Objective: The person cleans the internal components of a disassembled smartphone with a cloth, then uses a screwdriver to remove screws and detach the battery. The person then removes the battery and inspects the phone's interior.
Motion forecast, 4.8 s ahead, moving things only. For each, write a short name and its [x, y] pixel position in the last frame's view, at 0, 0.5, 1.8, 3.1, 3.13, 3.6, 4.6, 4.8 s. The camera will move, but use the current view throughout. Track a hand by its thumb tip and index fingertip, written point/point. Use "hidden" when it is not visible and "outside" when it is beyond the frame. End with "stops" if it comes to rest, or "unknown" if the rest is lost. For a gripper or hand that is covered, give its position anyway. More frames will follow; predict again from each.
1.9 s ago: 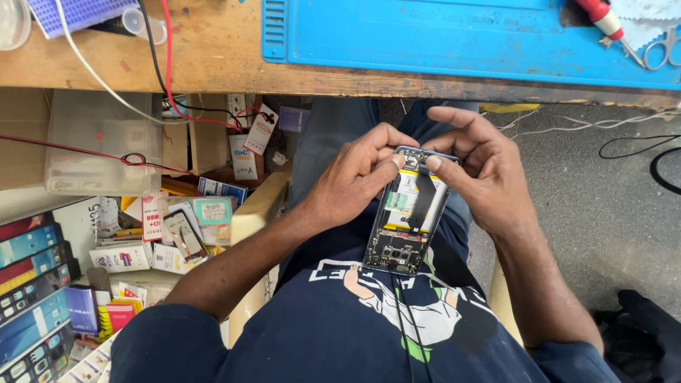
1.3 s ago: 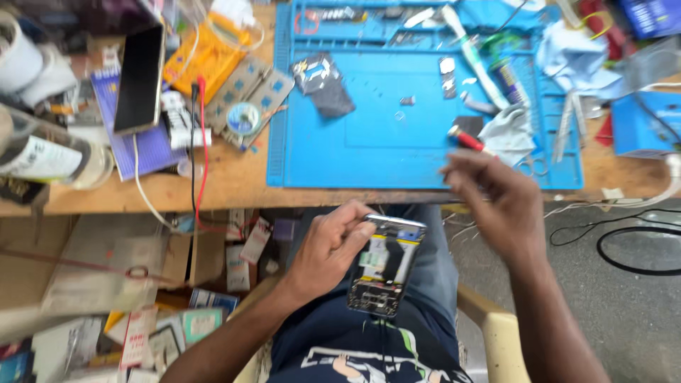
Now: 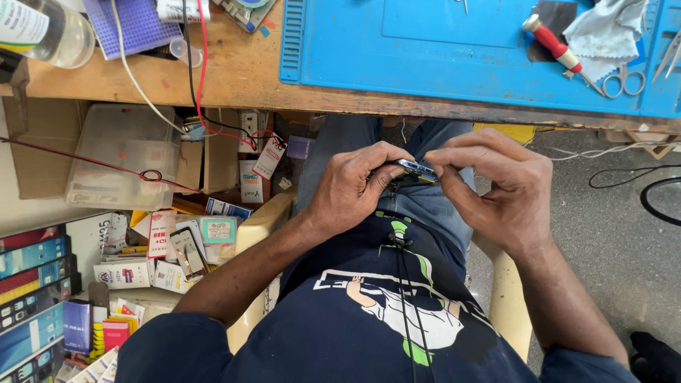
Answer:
opened smartphone with cracked screen: [413, 172] [405, 177] [437, 150] outside outside outside outside outside
white and yellow phone battery: hidden hidden [458, 146] outside outside outside outside outside
green battery pull tab: hidden hidden [453, 129] hidden hidden outside outside outside
small SIM tray: [428, 168] [413, 168] hidden hidden hidden hidden hidden hidden
left hand: [400, 167]/[408, 159] [401, 171]/[404, 161] [368, 125]/[402, 132] outside outside outside outside outside
right hand: [443, 168]/[434, 152] [424, 170]/[419, 155] [509, 135]/[523, 102] outside outside outside outside outside

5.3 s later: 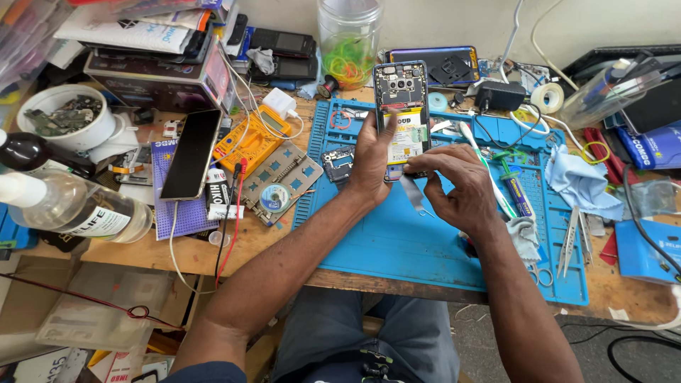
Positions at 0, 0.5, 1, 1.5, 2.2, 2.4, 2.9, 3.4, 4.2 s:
opened smartphone with cracked screen: [402, 119] [401, 117] [421, 130] [424, 133] [428, 135] [429, 135] [423, 128] [413, 133] [403, 130]
white and yellow phone battery: [405, 136] [403, 135] [420, 145] [421, 149] [426, 147] [425, 153] [421, 148] [414, 153] [404, 152]
green battery pull tab: [420, 134] [419, 131] hidden hidden hidden [430, 158] [447, 149] [429, 147] [431, 149]
left hand: [392, 113]/[402, 104] [376, 114]/[399, 94] [405, 138]/[412, 106] [404, 140]/[413, 110] [411, 146]/[420, 111] [407, 143]/[414, 112] [390, 126]/[412, 99] [381, 124]/[425, 111] [367, 114]/[426, 115]
right hand: [433, 180]/[414, 163] [431, 179]/[415, 169] [428, 156]/[433, 146] [428, 154]/[435, 152] [429, 157]/[437, 154] [440, 157]/[447, 158] [458, 147]/[456, 145] [436, 148]/[436, 145] [439, 147]/[435, 150]

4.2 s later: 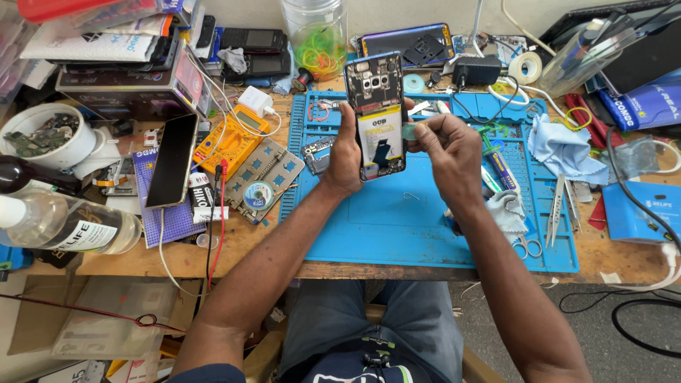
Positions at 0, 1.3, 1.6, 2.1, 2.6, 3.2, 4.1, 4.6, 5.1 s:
opened smartphone with cracked screen: [378, 115] [364, 108] [362, 107] [382, 118] [375, 116] [376, 120] [363, 116] [371, 118] [380, 126]
white and yellow phone battery: [381, 136] [370, 127] [369, 125] [384, 138] [378, 135] [382, 130] [375, 134] [382, 139] [387, 147]
small grey cleaning cloth: [508, 215] [508, 215] [508, 215] [508, 215] [508, 215] [497, 231] [499, 219] stops
left hand: [340, 102]/[400, 97] [322, 93]/[385, 84] [325, 94]/[386, 85] [348, 104]/[405, 100] [337, 95]/[402, 96] [399, 144]/[395, 105] [375, 125]/[384, 107] [382, 135]/[395, 115] [387, 139]/[404, 121]
right hand: [416, 127]/[414, 131] [421, 133]/[420, 123] [420, 145]/[418, 130] [404, 130]/[408, 130] [443, 106]/[437, 116] [479, 193]/[480, 182] [580, 202]/[583, 184] [609, 199]/[607, 184] [587, 179]/[593, 161]

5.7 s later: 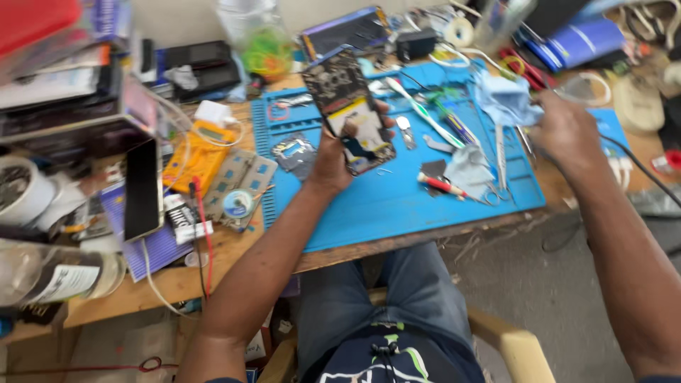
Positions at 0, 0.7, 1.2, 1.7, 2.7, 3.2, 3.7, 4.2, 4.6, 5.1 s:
opened smartphone with cracked screen: [349, 111] [350, 111] [354, 114] [356, 114] [362, 117] stops
white and yellow phone battery: [356, 126] [352, 130] [357, 131] [359, 132] [362, 138] stops
flat metal pry tool with taped handle: hidden [554, 135] [502, 132] [426, 142] [433, 128] [436, 135] [422, 149] [410, 161] [436, 139] [429, 133]
left hand: [350, 124]/[373, 104] [315, 109]/[376, 100] [319, 109]/[379, 100] [326, 114]/[378, 101] [329, 104]/[387, 106] [323, 102]/[384, 105] [327, 104]/[383, 104] [331, 110]/[385, 108] [323, 105]/[388, 105] [323, 105]/[386, 108]
right hand: [532, 124]/[533, 102] [576, 154]/[582, 120] [479, 149]/[487, 128] [409, 136]/[411, 120] [419, 125]/[412, 119] [419, 129]/[416, 121] [405, 145]/[405, 130] [398, 151]/[399, 136] [423, 135]/[416, 131] [387, 143]/[391, 124]

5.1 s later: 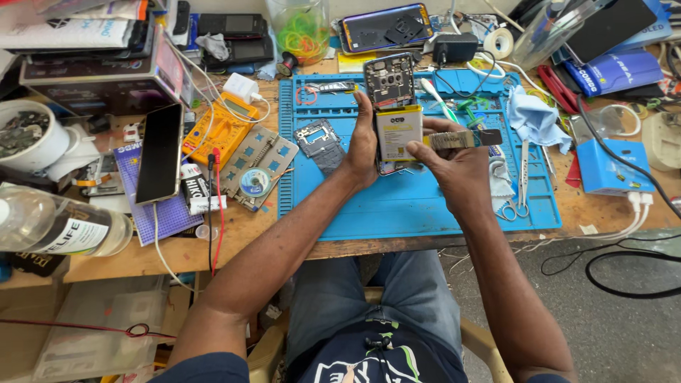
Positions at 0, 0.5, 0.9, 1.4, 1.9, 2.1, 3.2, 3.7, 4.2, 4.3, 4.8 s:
opened smartphone with cracked screen: [393, 111] [384, 101] [368, 92] [377, 95] [381, 103] [382, 101] [391, 106] [390, 110] [395, 113] stops
white and yellow phone battery: [399, 134] [391, 133] [497, 89] [478, 142] stops
flat metal pry tool with taped handle: [460, 139] [450, 158] [578, 119] [545, 109] [521, 130] stops
left hand: [354, 96]/[415, 108] [352, 96]/[407, 105] [320, 82]/[390, 82] [349, 84]/[406, 91] [342, 80]/[407, 91] [353, 82]/[405, 94] [409, 129]/[409, 108] [381, 96]/[414, 104] [361, 92]/[414, 105] stops
right hand: [413, 144]/[419, 125] [400, 139]/[408, 126] [503, 110]/[524, 99] [516, 127]/[548, 111] [391, 176]/[381, 156] [408, 176]/[385, 161] [424, 129]/[425, 121] [421, 113]/[421, 91] [404, 104]/[401, 81] [404, 104]/[402, 80] [418, 117]/[406, 80]

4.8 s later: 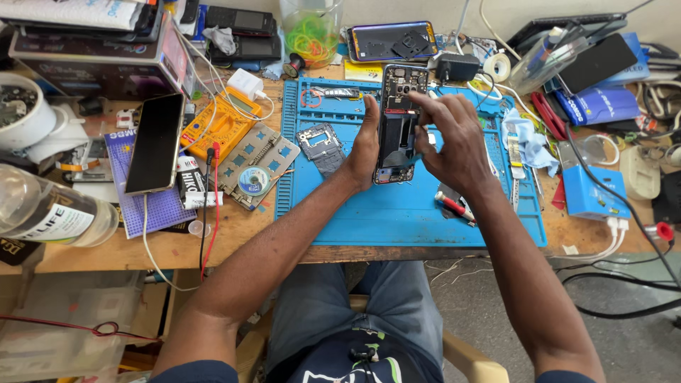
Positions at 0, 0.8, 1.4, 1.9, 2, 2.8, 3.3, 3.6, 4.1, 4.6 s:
opened smartphone with cracked screen: [400, 123] [394, 109] [408, 113] [392, 139] [384, 144] [359, 130] [377, 146] [375, 145] [365, 133] [366, 133]
red and white screwdriver: [455, 206] [455, 206] [455, 206] [455, 206] [455, 206] [470, 202] [487, 212] [495, 217] [495, 217] hidden
left hand: [366, 101]/[415, 118] [361, 94]/[414, 106] [415, 113]/[400, 90] [344, 76]/[407, 73] [348, 78]/[414, 83] [328, 68]/[380, 81] [357, 83]/[406, 101] [352, 83]/[403, 98] [334, 77]/[388, 89] [336, 79]/[390, 98]
right hand: [420, 130]/[413, 94] [407, 163]/[411, 155] [417, 164]/[437, 137] [403, 181]/[408, 157] [397, 188]/[402, 163] [464, 211]/[467, 198] [447, 222]/[451, 182] [459, 181]/[466, 177] [463, 200]/[473, 180] [453, 202]/[449, 196]

